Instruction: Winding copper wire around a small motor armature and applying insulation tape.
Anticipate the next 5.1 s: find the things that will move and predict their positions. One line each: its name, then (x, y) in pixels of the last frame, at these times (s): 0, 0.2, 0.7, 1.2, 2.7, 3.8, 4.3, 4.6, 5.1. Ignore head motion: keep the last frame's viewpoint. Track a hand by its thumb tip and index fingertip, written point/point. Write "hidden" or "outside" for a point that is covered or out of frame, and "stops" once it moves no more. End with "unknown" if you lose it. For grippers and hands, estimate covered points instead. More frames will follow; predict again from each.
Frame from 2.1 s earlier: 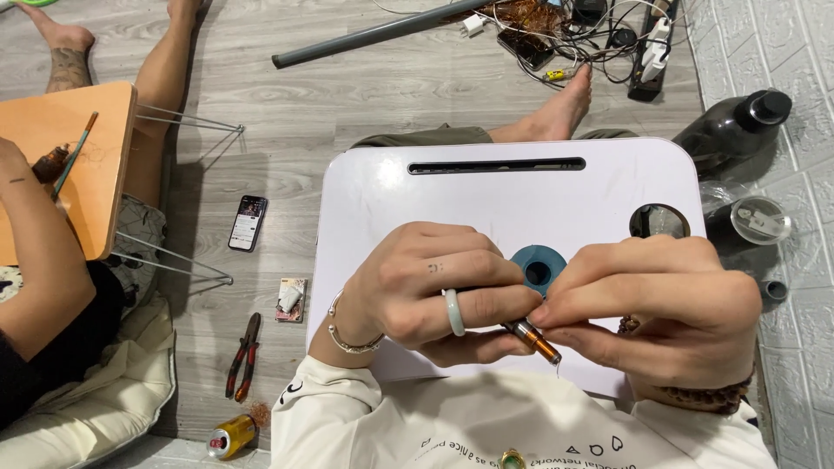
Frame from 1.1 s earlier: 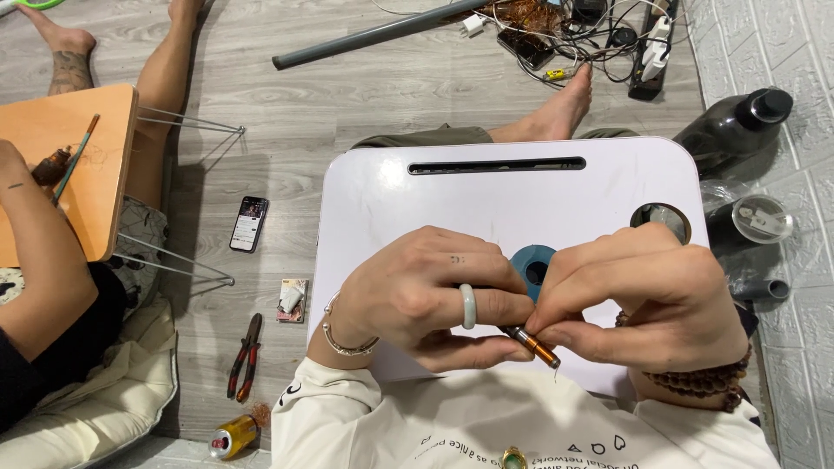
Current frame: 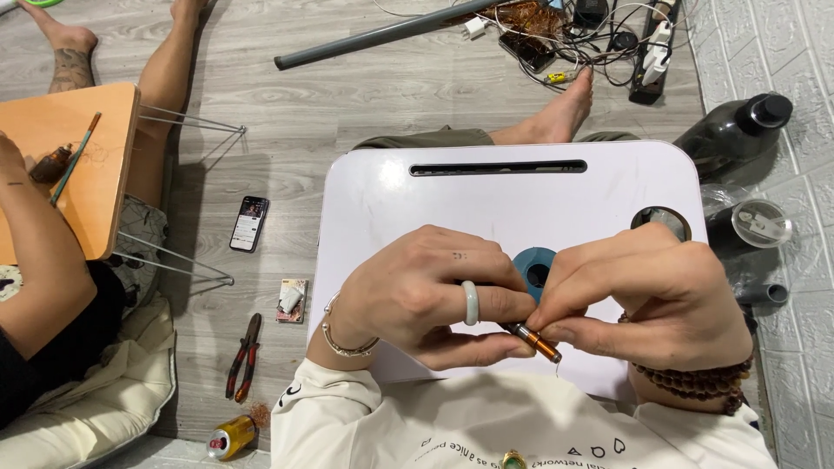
small motor armature with copper commutator: (519, 330) (517, 332) (517, 337) (517, 332) (511, 260) (502, 250) (501, 224) (498, 232) (495, 266)
left hand: (523, 341)/(521, 323) (521, 344)/(519, 323) (523, 348)/(523, 327) (522, 347)/(520, 325) (527, 258)/(529, 227) (524, 257)/(549, 240) (519, 235)/(529, 214) (518, 247)/(531, 219) (520, 293)/(538, 250)
right hand: (555, 337)/(547, 330) (552, 339)/(547, 333) (552, 340)/(544, 334) (552, 339)/(544, 330) (554, 274)/(560, 252) (539, 265)/(551, 229) (547, 231)/(543, 211) (544, 215)/(542, 199) (547, 233)/(541, 223)

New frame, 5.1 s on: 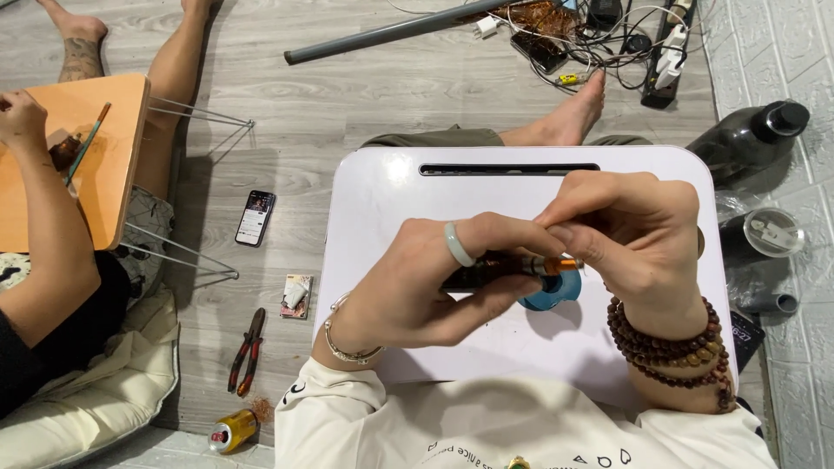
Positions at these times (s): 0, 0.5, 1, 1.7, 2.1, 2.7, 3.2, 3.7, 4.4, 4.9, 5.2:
small motor armature with copper commutator: (506, 267) (509, 293) (513, 306) (518, 308) (526, 309) (525, 309) (521, 301) (519, 297) (517, 270) (483, 226) (484, 217)
left hand: (530, 295)/(551, 252) (536, 320)/(552, 247) (526, 330)/(553, 263) (523, 322)/(532, 298) (518, 324)/(536, 314) (527, 325)/(537, 311) (526, 315)/(532, 297) (524, 310)/(529, 295) (520, 284)/(549, 244) (507, 237)/(498, 195) (498, 225)/(489, 206)
right hand: (555, 237)/(550, 226) (557, 257)/(558, 243) (547, 271)/(548, 264) (536, 280)/(535, 272) (535, 280)/(532, 270) (554, 275)/(549, 270) (565, 271)/(556, 267) (568, 283)/(553, 274) (550, 278)/(576, 278) (545, 242)/(542, 230) (535, 230)/(530, 222)

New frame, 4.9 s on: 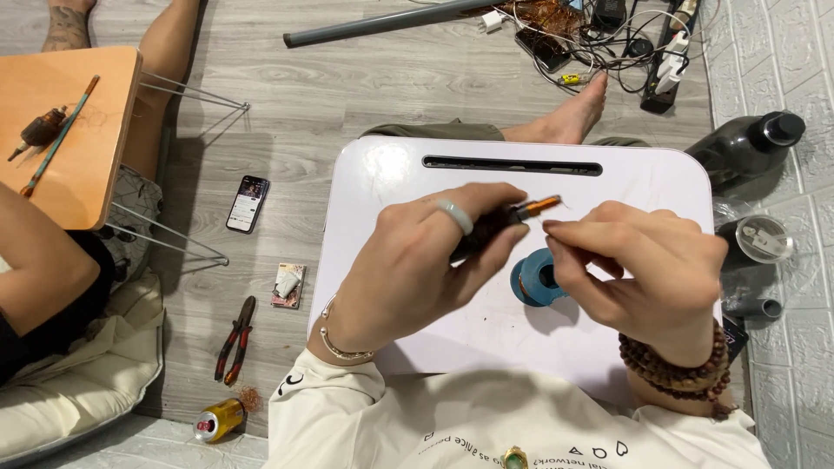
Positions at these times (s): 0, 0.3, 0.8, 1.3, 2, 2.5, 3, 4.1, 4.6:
small motor armature with copper commutator: (495, 223) (495, 214) (503, 209) (519, 235) (537, 267) (528, 275) (523, 277) (533, 276) (534, 274)
left hand: (518, 235)/(513, 192) (509, 222)/(500, 202) (508, 224)/(505, 180) (524, 237)/(511, 216) (535, 270)/(530, 250) (533, 282)/(526, 262) (537, 285)/(511, 274) (528, 278)/(530, 261) (526, 289)/(538, 265)
right hand: (554, 242)/(552, 229) (544, 229)/(541, 220) (537, 232)/(536, 219) (539, 230)/(542, 215) (556, 261)/(557, 246) (554, 272)/(551, 258) (548, 281)/(550, 267) (554, 266)/(554, 256) (558, 271)/(556, 259)

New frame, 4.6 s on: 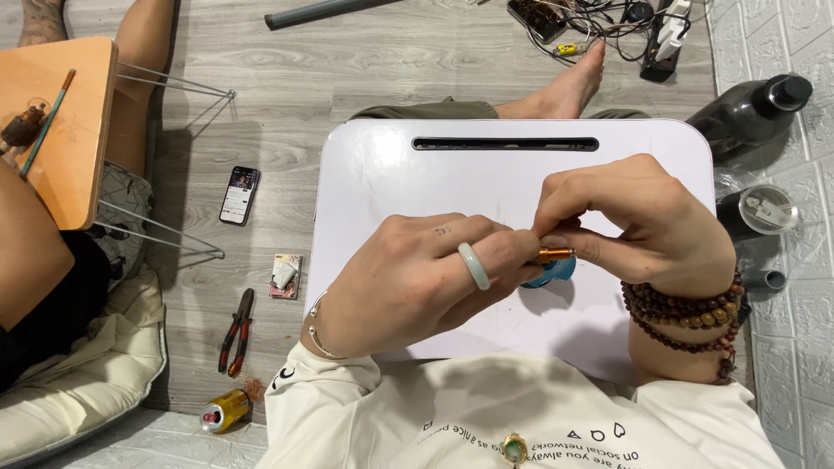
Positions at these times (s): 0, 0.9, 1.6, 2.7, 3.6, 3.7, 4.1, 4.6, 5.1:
small motor armature with copper commutator: (528, 258) (496, 223) (485, 180) (508, 240) (533, 229) (537, 223) (516, 174) (451, 121) (393, 105)
blue spool of copper wire: (550, 268) (550, 268) (550, 268) (550, 268) (550, 268) (550, 268) (550, 268) (519, 225) (557, 198)
left hand: (521, 274)/(531, 249) (513, 233)/(519, 211) (503, 187)/(510, 162) (500, 254)/(487, 243) (508, 244)/(536, 203) (514, 239)/(550, 195) (511, 179)/(517, 158) (463, 122)/(467, 106) (418, 104)/(410, 86)
right hand: (555, 252)/(552, 241) (550, 253)/(543, 241) (529, 231)/(524, 227) (539, 237)/(526, 222) (536, 223)/(538, 216) (535, 217)/(537, 211) (553, 150)/(538, 132) (531, 235)/(541, 235) (549, 223)/(576, 202)

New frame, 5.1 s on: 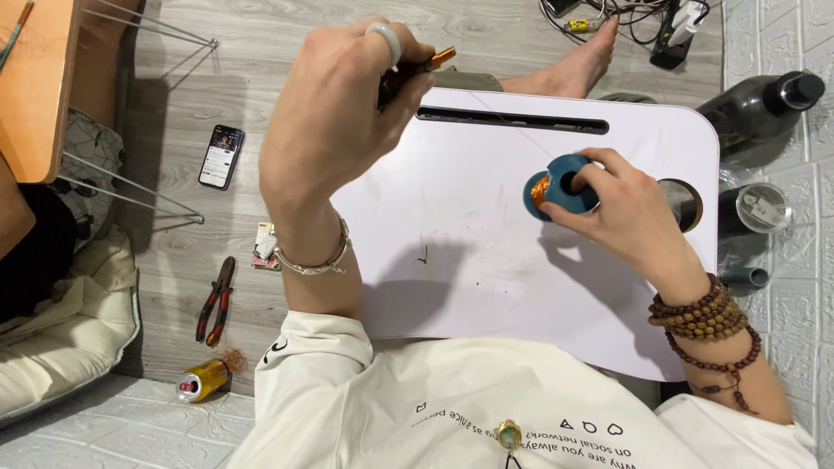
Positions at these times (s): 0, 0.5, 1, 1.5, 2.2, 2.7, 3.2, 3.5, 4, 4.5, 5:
small motor armature with copper commutator: (404, 76) (313, 13) (430, 130) (492, 175) (494, 185) (494, 174) (519, 138) (539, 167) (566, 222) (569, 205) (565, 204)
blue spool of copper wire: (562, 189) (566, 219) (568, 236) stops
left hand: (431, 77)/(424, 56) outside (478, 125)/(476, 92) (527, 189)/(562, 140) (525, 201)/(560, 167) (526, 181)/(534, 156) (525, 150)/(531, 120) (542, 175)/(529, 161) (560, 225)/(565, 203) (556, 214)/(572, 195) (553, 223)/(569, 198)
right hand: (550, 214)/(579, 194) (560, 235)/(583, 223) (542, 170)/(564, 58) (559, 164)/(560, 147) (560, 186)/(563, 175) (561, 170)/(564, 161) (573, 186)/(572, 176) (577, 191)/(582, 183) (586, 195)/(591, 185) (593, 188)/(589, 183) (589, 187)/(582, 183)

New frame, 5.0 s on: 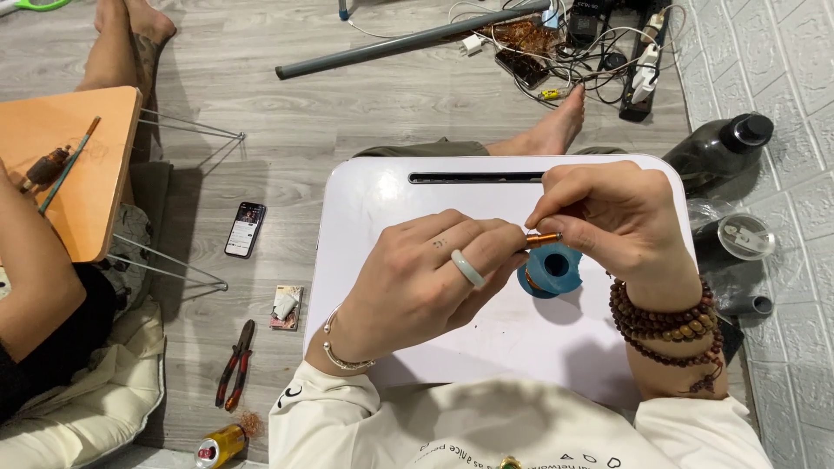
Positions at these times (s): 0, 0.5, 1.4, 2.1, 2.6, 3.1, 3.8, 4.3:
small motor armature with copper commutator: (521, 242) (516, 238) (487, 195) (471, 226) (468, 229) (480, 222) (466, 225) (461, 231)
left hand: (516, 259)/(521, 238) (510, 256)/(519, 237) (496, 214)/(506, 176) (486, 235)/(500, 213) (492, 235)/(494, 218) (509, 225)/(504, 210) (492, 229)/(517, 201) (482, 236)/(509, 225)
right hand: (547, 229)/(540, 226) (547, 232)/(539, 224) (534, 233)/(526, 223) (536, 260)/(525, 244) (539, 255)/(525, 238) stops

